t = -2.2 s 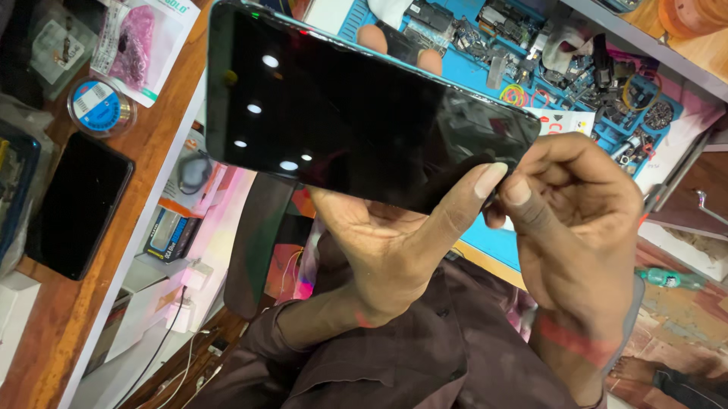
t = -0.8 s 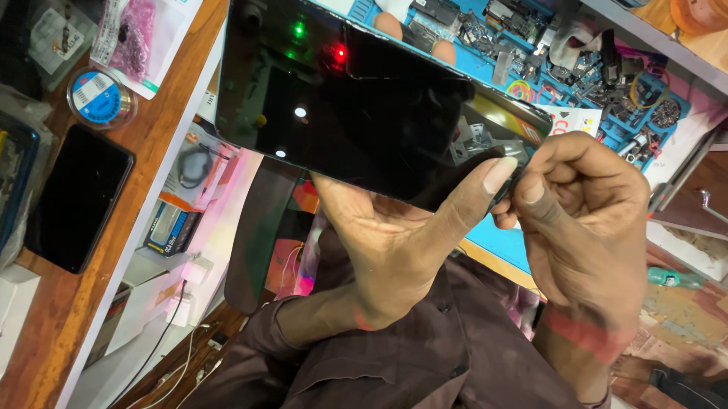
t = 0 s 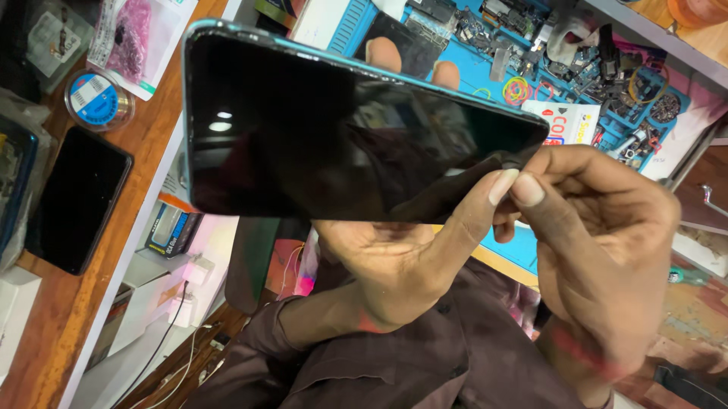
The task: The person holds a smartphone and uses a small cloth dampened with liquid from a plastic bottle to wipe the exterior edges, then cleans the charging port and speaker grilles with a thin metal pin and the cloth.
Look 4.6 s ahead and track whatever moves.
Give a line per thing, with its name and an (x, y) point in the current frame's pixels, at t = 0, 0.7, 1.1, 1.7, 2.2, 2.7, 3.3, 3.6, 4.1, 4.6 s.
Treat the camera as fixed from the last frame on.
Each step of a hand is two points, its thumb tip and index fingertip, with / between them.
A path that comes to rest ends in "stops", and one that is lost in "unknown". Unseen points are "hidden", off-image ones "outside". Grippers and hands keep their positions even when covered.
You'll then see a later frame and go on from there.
smartphone with teal frame: (355, 127) (383, 123) (387, 128) (384, 123) (356, 147) (356, 162) (358, 147) (361, 159) (377, 146) (368, 161)
left hand: (491, 190)/(357, 78) (491, 173)/(370, 40) (495, 177)/(385, 39) (495, 175)/(381, 44) (493, 183)/(359, 48) (492, 189)/(357, 62) (489, 186)/(354, 59) (495, 189)/(363, 61) (499, 189)/(372, 56) (503, 191)/(379, 58)
right hand: (526, 186)/(523, 176) (533, 179)/(529, 167) (522, 190)/(528, 169) (521, 209)/(533, 171) (520, 210)/(527, 192) (514, 198)/(523, 193) (512, 202)/(522, 194) (509, 198)/(515, 193) (526, 208)/(530, 200) (520, 193)/(533, 189)

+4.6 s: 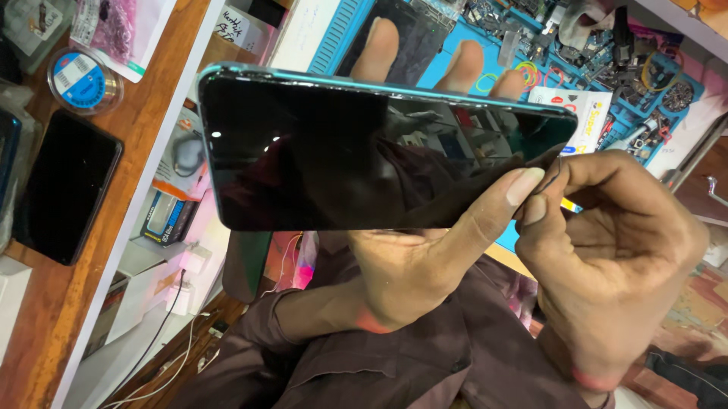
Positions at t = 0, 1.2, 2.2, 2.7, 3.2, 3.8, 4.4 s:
smartphone with teal frame: (378, 152) (383, 131) (384, 124) (409, 122) stops
left hand: (521, 185)/(391, 41) (517, 176)/(380, 27) (514, 168)/(381, 27) (520, 183)/(404, 26) (524, 184)/(407, 22) (519, 188)/(412, 33) (507, 171)/(415, 45)
right hand: (534, 186)/(547, 182) (556, 189)/(553, 189) (536, 184)/(543, 188) (555, 202)/(537, 157) (564, 203)/(549, 170) (562, 199)/(564, 176) (545, 193)/(543, 164)

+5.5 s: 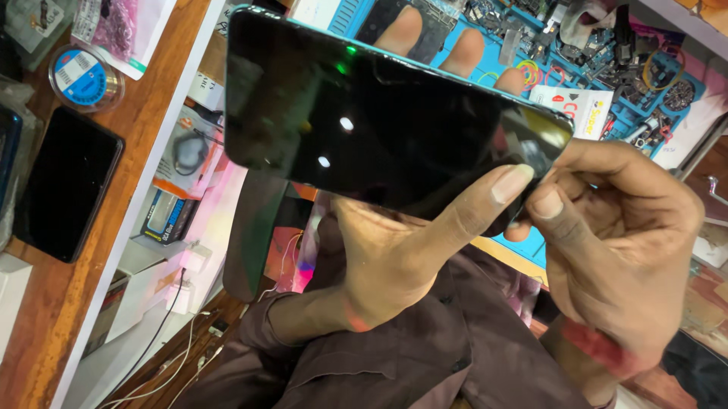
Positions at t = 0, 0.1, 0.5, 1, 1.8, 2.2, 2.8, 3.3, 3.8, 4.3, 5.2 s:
smartphone with teal frame: (391, 120) (390, 122) (392, 119) (398, 132) (393, 138) (399, 131) (396, 134) (392, 126) (395, 119) (389, 137) (394, 130)
left hand: (510, 177)/(409, 28) (509, 181)/(407, 27) (513, 178)/(408, 24) (527, 190)/(421, 36) (530, 201)/(428, 42) (522, 202)/(426, 40) (522, 184)/(428, 40) (511, 182)/(414, 40) (514, 173)/(414, 39) (514, 185)/(419, 54) (514, 190)/(421, 46)
right hand: (541, 192)/(548, 164) (548, 194)/(551, 165) (553, 195)/(551, 156) (559, 206)/(560, 173) (564, 205)/(563, 184) (561, 206)/(563, 176) (562, 198)/(555, 180) (542, 201)/(551, 173) (545, 206)/(547, 171) (543, 210)/(555, 182) (541, 204)/(546, 180)

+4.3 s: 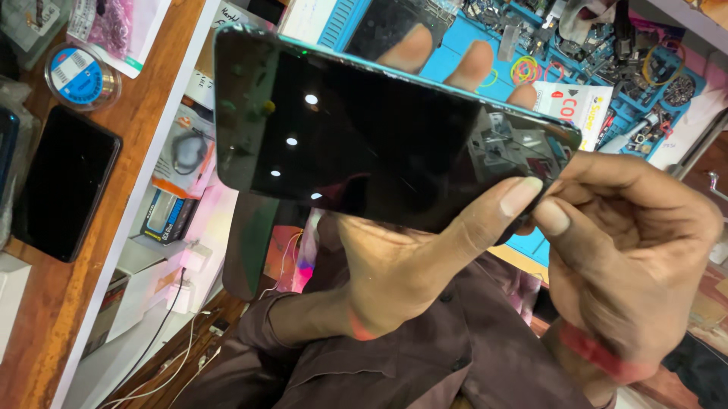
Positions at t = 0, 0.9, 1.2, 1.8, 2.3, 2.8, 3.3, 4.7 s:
smartphone with teal frame: (389, 136) (393, 130) (393, 129) (399, 116) (395, 121) (391, 120) (394, 110) (629, 191)
left hand: (516, 186)/(419, 51) (517, 191)/(421, 43) (520, 186)/(422, 41) (509, 176)/(421, 46) (509, 172)/(419, 48) (505, 175)/(420, 50) (511, 161)/(434, 58) (566, 228)/(566, 157)
right hand: (545, 210)/(557, 181) (543, 204)/(548, 179) (544, 203)/(555, 184) (544, 209)/(555, 160) (526, 215)/(546, 161) (519, 213)/(539, 165) (525, 195)/(541, 157) (619, 211)/(652, 181)

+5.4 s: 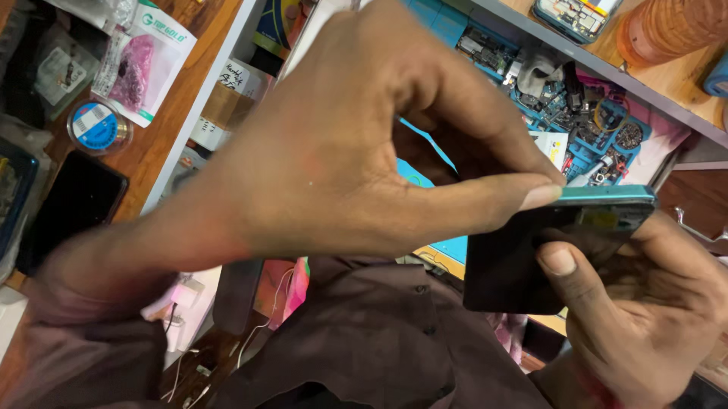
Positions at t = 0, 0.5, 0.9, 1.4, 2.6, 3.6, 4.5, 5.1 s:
smartphone with teal frame: (548, 244) (544, 250) (534, 249) (539, 254) (525, 260) (520, 274) (547, 275) (550, 272)
left hand: (523, 198)/(527, 184) (522, 201)/(521, 185) (511, 207)/(509, 201) (524, 210)/(508, 206) (520, 220)/(500, 214) (516, 238)/(484, 238) (525, 269)/(509, 269) (507, 231)/(504, 237)
right hand: (552, 245)/(571, 224) (551, 247)/(566, 229) (539, 250)/(556, 226) (543, 252)/(557, 235) (531, 264)/(548, 248) (530, 277)/(547, 250) (540, 291)/(567, 268) (557, 281)/(570, 262)

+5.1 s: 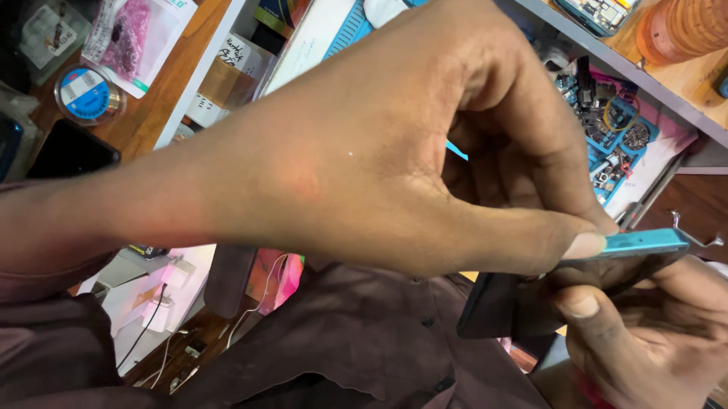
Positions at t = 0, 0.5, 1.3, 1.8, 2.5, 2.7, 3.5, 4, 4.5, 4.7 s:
smartphone with teal frame: (563, 278) (556, 278) (558, 273) (555, 269) (538, 277) (530, 284) (543, 279) (523, 279) (534, 285) (537, 285)
left hand: (561, 243)/(548, 247) (565, 265)/(537, 257) (551, 255)/(545, 254) (581, 224)/(546, 208) (558, 241)/(519, 198) (547, 252)/(514, 194) (565, 247)/(539, 234) (521, 243)/(503, 244) (563, 233)/(548, 244) (556, 234)/(541, 249)
right hand: (572, 288)/(584, 269) (559, 287)/(578, 270) (564, 288)/(582, 266) (562, 269)/(583, 240) (543, 276)/(569, 249) (539, 277)/(563, 249) (539, 285)/(571, 247) (531, 276)/(550, 250) (542, 283)/(565, 256) (542, 283)/(565, 251)

